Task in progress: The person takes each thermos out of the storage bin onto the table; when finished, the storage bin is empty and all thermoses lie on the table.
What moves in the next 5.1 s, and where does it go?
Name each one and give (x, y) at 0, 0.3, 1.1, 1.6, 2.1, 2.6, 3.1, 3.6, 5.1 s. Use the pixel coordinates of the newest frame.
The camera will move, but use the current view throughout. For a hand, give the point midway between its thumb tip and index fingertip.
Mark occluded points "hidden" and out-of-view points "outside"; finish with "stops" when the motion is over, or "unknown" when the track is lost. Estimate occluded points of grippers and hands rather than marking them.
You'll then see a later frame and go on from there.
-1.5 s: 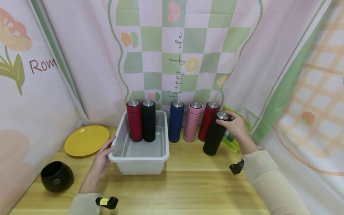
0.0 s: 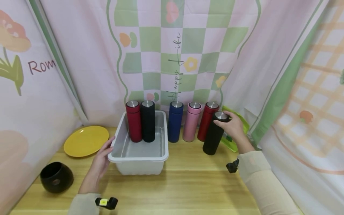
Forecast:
right hand: (226, 115) (226, 115) (226, 108) (213, 102) (189, 98) (170, 97) (163, 100) (158, 101) (156, 104)

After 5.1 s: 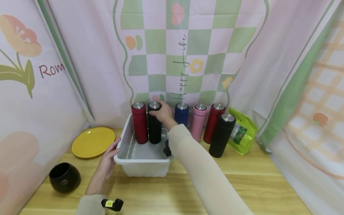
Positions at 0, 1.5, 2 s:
black thermos: (155, 123) (163, 108) (172, 105)
right hand: (161, 106) (171, 84) (182, 80)

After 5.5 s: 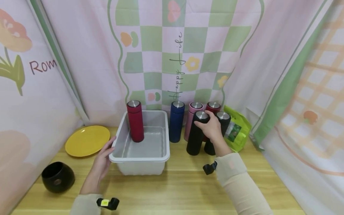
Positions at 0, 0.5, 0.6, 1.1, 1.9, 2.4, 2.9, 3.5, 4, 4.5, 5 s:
red thermos: (135, 121) (135, 121) (135, 121) (135, 121) (135, 121) (135, 121) (136, 122) (136, 123) (136, 122) (138, 115) (146, 108)
right hand: (208, 116) (207, 109) (206, 107) (194, 99) (164, 95) (148, 97) (142, 102) (140, 106) (140, 103) (143, 94) (152, 82)

